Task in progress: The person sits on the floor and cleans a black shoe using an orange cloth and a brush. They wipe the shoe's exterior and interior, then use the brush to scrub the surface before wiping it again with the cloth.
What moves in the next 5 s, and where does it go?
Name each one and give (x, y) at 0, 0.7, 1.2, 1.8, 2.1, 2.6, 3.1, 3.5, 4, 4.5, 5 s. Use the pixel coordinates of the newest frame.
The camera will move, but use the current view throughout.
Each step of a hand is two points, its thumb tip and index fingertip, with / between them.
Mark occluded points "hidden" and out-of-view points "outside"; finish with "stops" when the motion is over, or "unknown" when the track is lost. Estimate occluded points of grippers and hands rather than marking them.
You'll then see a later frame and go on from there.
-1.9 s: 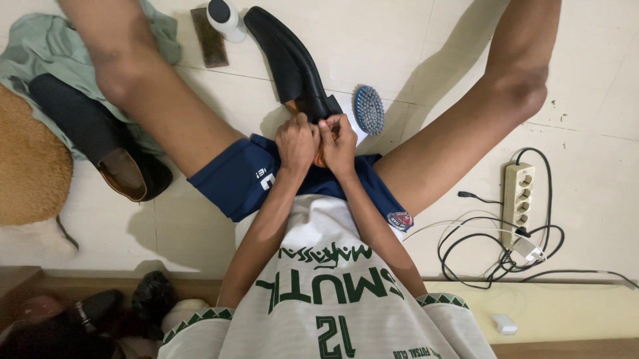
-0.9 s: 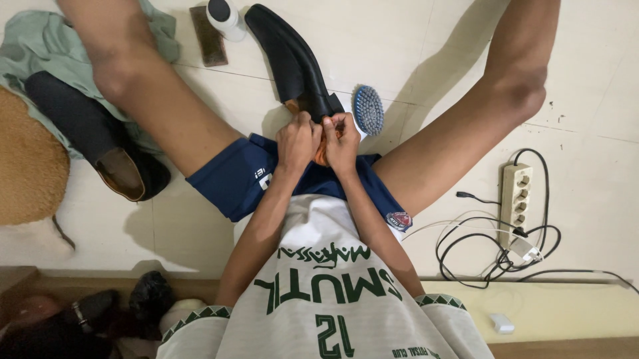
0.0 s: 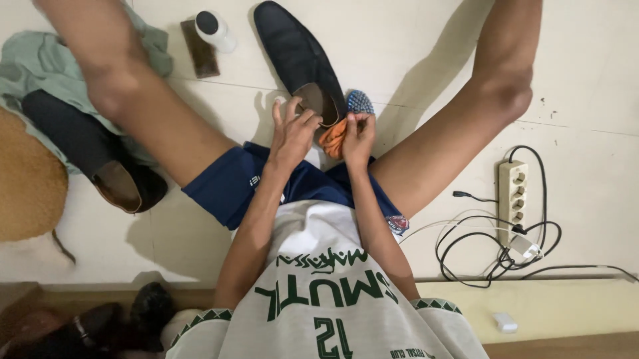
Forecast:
black leather shoe: (301, 65) (320, 131) (308, 151) (294, 144) (298, 139) (305, 142) stops
orange cloth: (333, 139) (351, 184) (330, 190) (324, 177) (325, 168) (325, 179) (319, 179) (316, 185) (327, 179) (323, 180) (331, 178)
left hand: (316, 126)/(320, 122) (311, 142)/(312, 144) (285, 142)/(296, 138) (290, 143)/(267, 112) (302, 142)/(278, 112) (312, 151)/(282, 123) (310, 149)/(282, 121) (299, 149)/(276, 121) (310, 145)/(286, 117) (315, 147)/(288, 117) (304, 143)/(280, 115)
right hand: (352, 114)/(355, 118) (361, 153)/(360, 144) (320, 167)/(320, 158) (344, 145)/(341, 148) (333, 140)/(341, 133) (335, 152)/(335, 147) (333, 147)/(330, 143) (325, 155)/(323, 152) (327, 151)/(336, 136) (339, 145)/(332, 143) (353, 142)/(344, 147)

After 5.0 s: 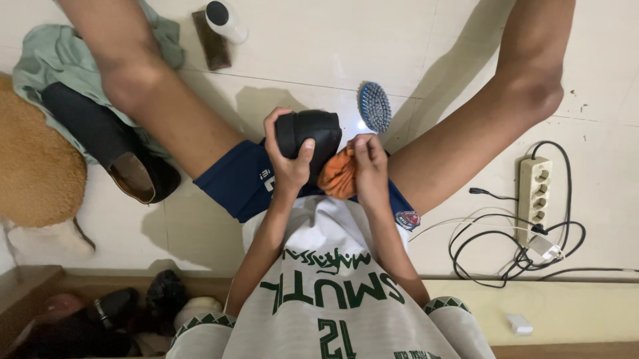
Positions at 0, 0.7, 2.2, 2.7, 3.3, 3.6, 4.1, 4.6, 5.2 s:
orange cloth: (338, 175) (378, 158) (331, 174) (331, 175) (332, 175) (331, 177) (331, 181) (331, 178) (337, 180)
left hand: (310, 139)/(286, 110) (296, 133)/(276, 108) (311, 139)/(287, 110) (316, 141)/(294, 111) (311, 136)/(289, 108) (309, 141)/(288, 111) (317, 152)/(298, 117) (311, 147)/(289, 118) (314, 151)/(292, 120)
right hand: (362, 138)/(352, 143) (440, 153)/(382, 140) (331, 140)/(341, 144) (350, 134)/(356, 140) (337, 147)/(338, 146) (337, 144)/(341, 139) (341, 153)/(336, 151) (336, 148)/(339, 139) (337, 149)/(342, 147)

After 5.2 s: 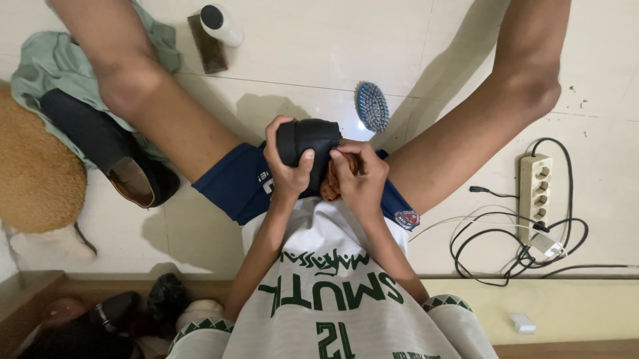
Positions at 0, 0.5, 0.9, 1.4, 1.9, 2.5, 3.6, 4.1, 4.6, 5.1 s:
black leather shoe: (310, 147) (316, 148) (314, 148) (300, 172) (298, 179) (308, 176) (327, 171) stops
orange cloth: (333, 179) (333, 182) (342, 175) (332, 144) (365, 169) (368, 158) stops
left hand: (311, 151)/(288, 119) (323, 152)/(299, 119) (319, 153)/(295, 119) (303, 188)/(299, 138) (286, 203)/(265, 200) (299, 213)/(297, 204) (333, 221)/(328, 205) (329, 213)/(330, 195) stops
right hand: (334, 148)/(338, 146) (347, 146)/(353, 154) (361, 131)/(364, 128) (327, 165)/(328, 163) (434, 163)/(439, 160) (353, 179)/(353, 172) (347, 192)/(343, 190) (340, 189)/(337, 187) (334, 198)/(331, 194) (333, 190)/(332, 187)

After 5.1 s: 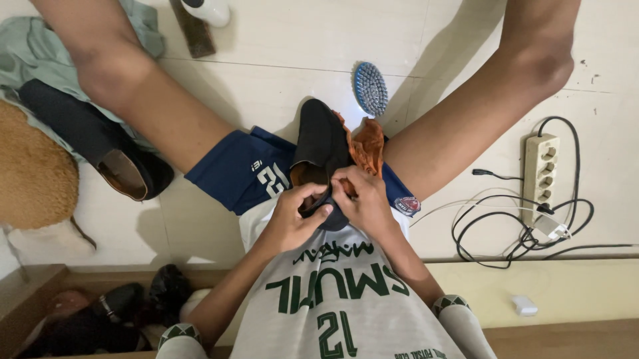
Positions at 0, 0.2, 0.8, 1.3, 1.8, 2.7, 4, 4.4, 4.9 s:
left hand: (331, 206)/(329, 189) (329, 204)/(332, 192) (328, 205)/(328, 189) (327, 204)/(328, 188) (328, 205)/(327, 189) (328, 204)/(327, 191) (328, 220)/(333, 195) (331, 216)/(331, 199) (332, 215)/(331, 201)
right hand: (330, 181)/(329, 178) (325, 196)/(323, 196) (334, 184)/(331, 185) (331, 184)/(329, 184) (333, 185)/(330, 185) (330, 184)/(328, 185) (339, 201)/(337, 201) stops

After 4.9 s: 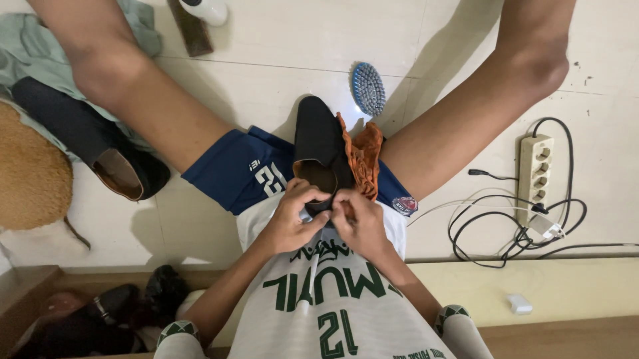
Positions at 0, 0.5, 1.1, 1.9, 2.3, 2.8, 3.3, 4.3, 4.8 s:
orange cloth: (363, 158) (363, 158) (363, 158) (363, 158) (363, 158) (363, 158) (363, 158) (345, 128) (351, 134)
left hand: (329, 214)/(328, 200) (330, 213)/(329, 199) (328, 209)/(327, 199) (330, 210)/(330, 199) (330, 211)/(330, 195) (327, 213)/(325, 206) (328, 212)/(326, 207) (313, 186)/(320, 196) (303, 174)/(290, 156)
right hand: (336, 204)/(334, 202) (340, 192)/(337, 191) (337, 195)/(334, 193) (343, 194)/(339, 192) (345, 197)/(340, 196) (335, 207)/(330, 201) (337, 208)/(334, 198) (343, 152)/(344, 136) (368, 141)/(363, 129)

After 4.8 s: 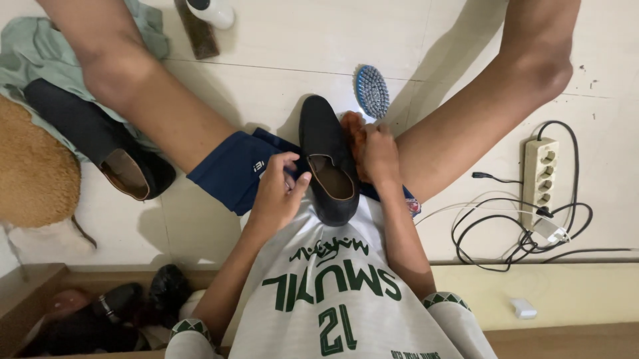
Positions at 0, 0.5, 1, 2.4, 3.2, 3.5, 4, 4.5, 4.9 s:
black leather shoe: (329, 160) (329, 158) (356, 111) (578, 138) (544, 139) (538, 144) (563, 157) (536, 144) (534, 145)
orange cloth: (354, 137) (355, 131) (373, 138) stops
left hand: (307, 176)/(294, 157) (310, 130)/(327, 141) (372, 164)/(337, 82) (348, 163)/(349, 143) (341, 160)/(341, 143) (329, 155)/(327, 140) (321, 155)/(321, 138) (314, 156)/(316, 142) (316, 158)/(317, 144)
right hand: (372, 143)/(367, 132) (367, 122)/(372, 108) (389, 138)/(481, 67) (522, 160)/(579, 175) (498, 160)/(538, 172) (493, 165)/(535, 177) (507, 165)/(546, 193) (488, 161)/(533, 176) (487, 158)/(531, 180)

